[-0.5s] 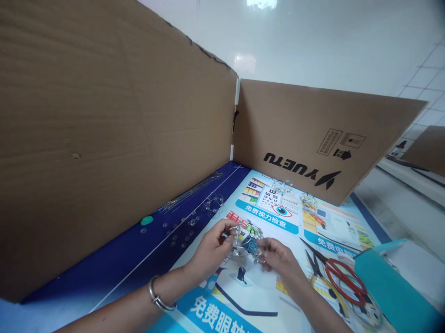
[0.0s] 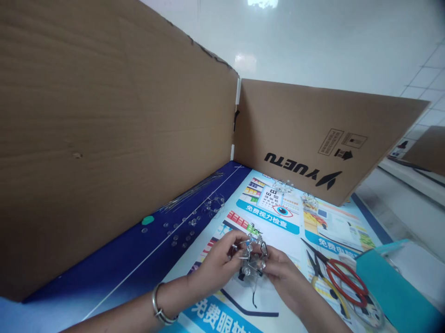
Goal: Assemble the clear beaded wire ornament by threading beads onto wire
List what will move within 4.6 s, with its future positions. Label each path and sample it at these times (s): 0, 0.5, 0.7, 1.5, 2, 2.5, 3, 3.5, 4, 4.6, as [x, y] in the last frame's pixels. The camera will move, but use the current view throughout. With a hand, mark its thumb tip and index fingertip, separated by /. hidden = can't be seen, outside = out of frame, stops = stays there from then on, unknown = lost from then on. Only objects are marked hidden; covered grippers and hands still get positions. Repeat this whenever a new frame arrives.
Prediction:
clear beaded wire ornament: [253, 255] [253, 258] [253, 259] [252, 245] [252, 244] [252, 245] [251, 245] [251, 246] [250, 246] [255, 246]
left hand: [241, 252]/[249, 241] [245, 252]/[249, 241] [245, 249]/[249, 242] [234, 235]/[241, 228] [235, 235]/[241, 228] [235, 235]/[241, 228] [235, 236]/[240, 229] [236, 241]/[241, 235] [236, 240]/[241, 234] [234, 241]/[247, 241]
right hand: [258, 263]/[251, 246] [260, 260]/[259, 258] [259, 266]/[264, 264] [270, 252]/[273, 250] [270, 250]/[274, 249] [270, 251]/[274, 250] [267, 253]/[270, 252] [264, 253]/[269, 254] [263, 252]/[268, 254] [273, 254]/[272, 253]

